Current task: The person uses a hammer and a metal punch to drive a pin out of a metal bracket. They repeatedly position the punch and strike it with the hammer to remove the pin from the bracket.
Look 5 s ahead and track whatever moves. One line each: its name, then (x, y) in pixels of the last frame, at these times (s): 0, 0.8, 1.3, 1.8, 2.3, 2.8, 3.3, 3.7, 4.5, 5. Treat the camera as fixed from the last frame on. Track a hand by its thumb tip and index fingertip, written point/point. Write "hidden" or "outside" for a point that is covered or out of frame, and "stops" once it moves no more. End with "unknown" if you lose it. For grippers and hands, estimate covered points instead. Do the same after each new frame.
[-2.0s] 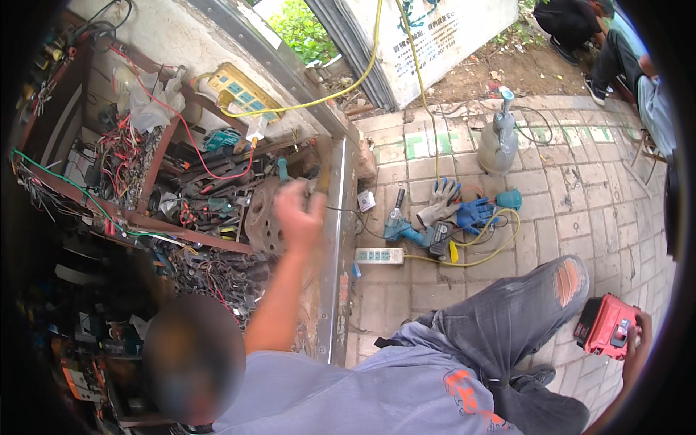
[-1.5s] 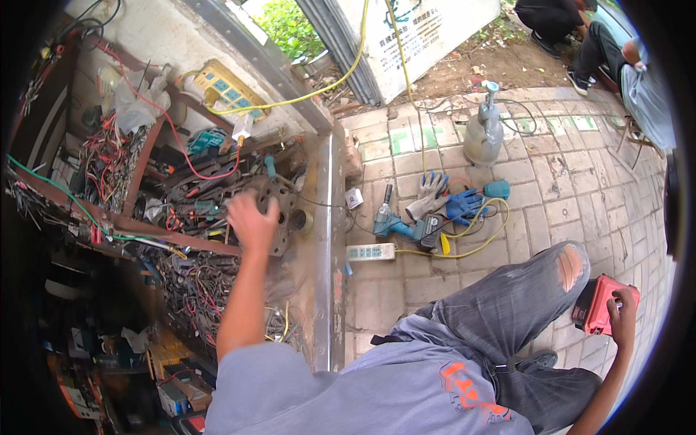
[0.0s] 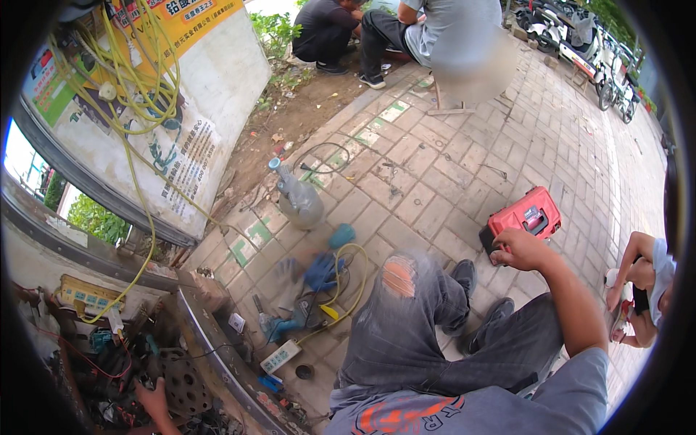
rusty metal block with holes: (183, 383) (180, 374) (198, 379) (232, 370) (373, 335) (495, 270) (554, 312) (550, 318) (542, 312) (542, 312)
metal rod with silver bracket: hidden hidden hidden hidden (563, 344) (563, 344) (563, 344) (556, 348) (556, 286) (555, 286)
left hand: (154, 381)/(136, 375) (185, 373)/(152, 371) (182, 373)/(185, 379) (223, 373)/(201, 365) (333, 322)/(321, 303) (490, 281)/(498, 245) (548, 317)/(563, 294) (544, 320)/(558, 302) (561, 273)/(558, 277) (561, 282)/(560, 279)
right hand: (495, 258)/(497, 250) (527, 249)/(525, 237) (530, 242)/(528, 229) unknown

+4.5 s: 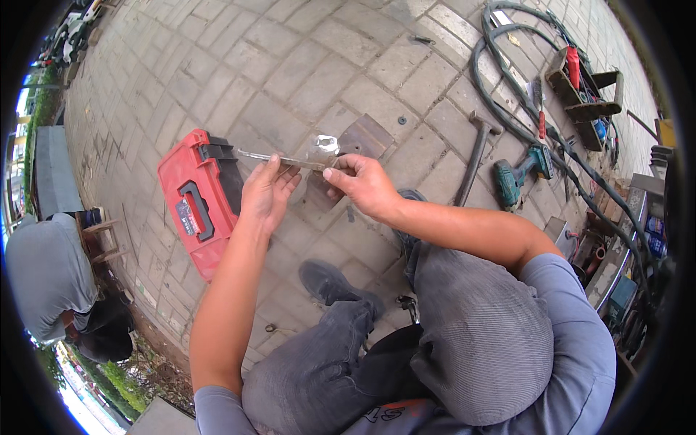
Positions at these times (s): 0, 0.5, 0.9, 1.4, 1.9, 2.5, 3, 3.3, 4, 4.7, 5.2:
hammer with dark handle: (475, 154) (475, 154) (475, 154) (475, 154) (476, 162) (482, 137) (396, 177) (383, 166) (402, 157) (419, 211) (403, 187)
metal rod with silver bracket: (298, 161) (305, 141) (297, 138) (299, 141) (300, 141) (303, 140) (304, 138) (303, 138) (321, 155) (324, 155) (326, 159)
left hand: (272, 155)/(282, 157) (297, 132)/(295, 125) (287, 128)/(286, 122) (293, 131)/(289, 127) (290, 128)/(290, 126) (294, 126)/(296, 127) (299, 124)/(301, 125) (299, 123)/(302, 125) (312, 143)/(311, 144) (312, 142)/(313, 145) (305, 144)/(290, 143)
right hand: (327, 173)/(327, 175) (364, 165)/(366, 165) (361, 152)/(363, 149) (379, 153)/(380, 151) (467, 171)/(485, 173) (478, 177)/(486, 176) (411, 201)/(419, 178) (410, 191)/(426, 180) (423, 188)/(441, 188) (434, 223)/(438, 202) (426, 208)/(439, 196)

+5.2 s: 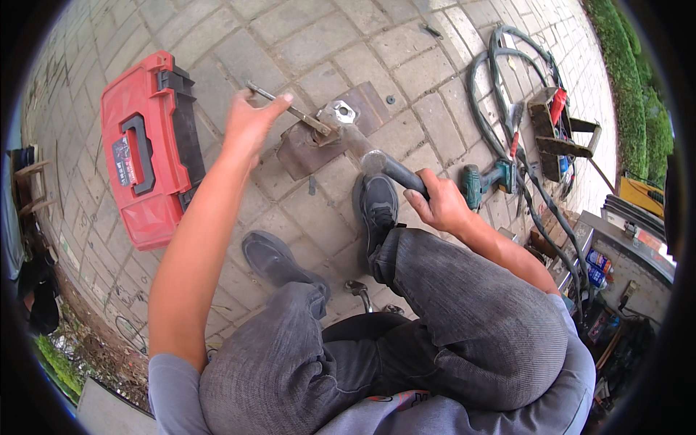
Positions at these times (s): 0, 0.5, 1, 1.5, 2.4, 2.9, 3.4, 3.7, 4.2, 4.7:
hammer with dark handle: (389, 169) (401, 166) (388, 161) (382, 151) (391, 144) (390, 143) (405, 140) (388, 140) (418, 135) (421, 157)
metal rod with silver bracket: (304, 117) (306, 141) (324, 144) (324, 145) (333, 143) (330, 141) (325, 143) (324, 142) (313, 146) (313, 161)
left hand: (288, 95)/(266, 90) (286, 155)/(262, 164) (314, 169)/(304, 189) (318, 168)/(312, 199) (329, 168)/(332, 203) (328, 166)/(336, 200) (318, 169)/(315, 201) (317, 169)/(312, 201) (311, 166)/(323, 190) (313, 175)/(318, 187)
right hand: (406, 195)/(419, 185) (411, 199)/(421, 193) (400, 198)/(409, 196) (396, 186)/(405, 193) (404, 177)/(412, 189) (403, 179)/(415, 188) (408, 177)/(410, 187) (402, 176)/(410, 186) (420, 163)/(432, 168) (388, 177)/(397, 165)

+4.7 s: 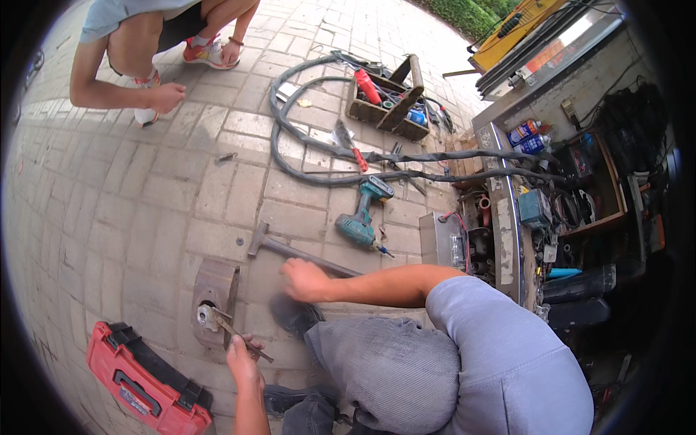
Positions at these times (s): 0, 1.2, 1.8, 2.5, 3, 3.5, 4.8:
metal rod with silver bracket: (226, 326) hidden hidden hidden hidden hidden (219, 307)
left hand: (232, 335)/(247, 337) (363, 433)/(365, 430) outside outside outside outside (239, 326)/(257, 326)
right hand: (284, 288)/(282, 274) (240, 253)/(249, 256) (248, 371)/(254, 364) (265, 417)/(268, 407) (264, 418)/(265, 407) (239, 355)/(242, 343) (305, 255)/(307, 238)

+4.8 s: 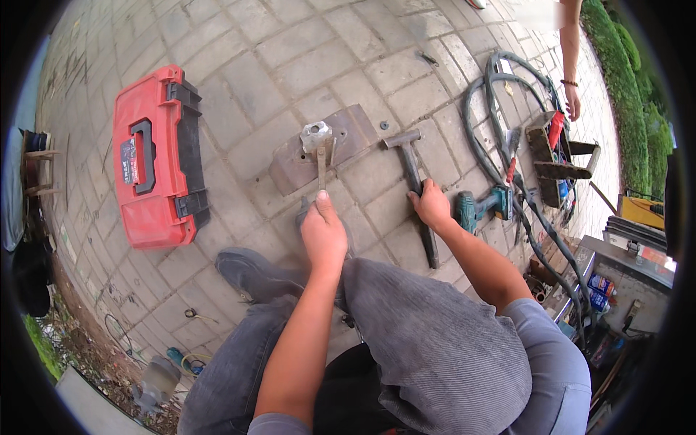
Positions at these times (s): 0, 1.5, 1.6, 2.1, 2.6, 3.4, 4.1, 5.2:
hammer with dark handle: (413, 179) (377, 167) (384, 166) (377, 171) (377, 172) (379, 171) (367, 168) (380, 163)
left hand: (323, 194)/(331, 208) (327, 191)/(340, 214) (328, 191)/(343, 217) (326, 191)/(339, 214) (323, 193)/(336, 211) stops
right hand: (412, 195)/(426, 185) (385, 204)/(395, 213) (388, 205)/(395, 213) (390, 210)/(402, 218) (385, 212)/(397, 221) (387, 212)/(401, 219) (389, 208)/(409, 209) (388, 203)/(403, 208)

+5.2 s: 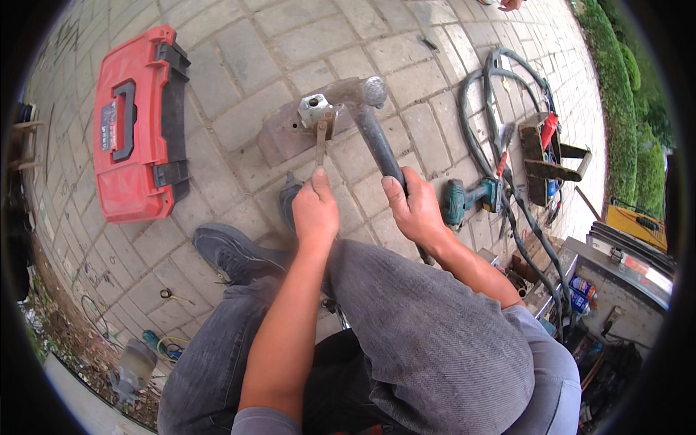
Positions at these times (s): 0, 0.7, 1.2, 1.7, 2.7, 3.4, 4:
hammer with dark handle: (375, 139) (376, 139) (376, 142) (375, 149) (387, 149) (416, 167) (416, 218)
metal rod with silver bracket: (321, 133) (320, 134) (320, 134) (320, 134) (317, 140) (330, 152) (374, 185)
left hand: (319, 169)/(323, 183) (319, 169)/(323, 181) (318, 170)/(322, 183) (319, 169)/(325, 184) (318, 161)/(325, 194) (327, 176)/(334, 213) (358, 211)/(339, 228)
right hand: (382, 181)/(396, 188) (379, 183)/(390, 191) (381, 184)/(390, 195) (380, 188)/(388, 197) (388, 191)/(395, 201) (409, 186)/(419, 195) (375, 196)/(361, 143)

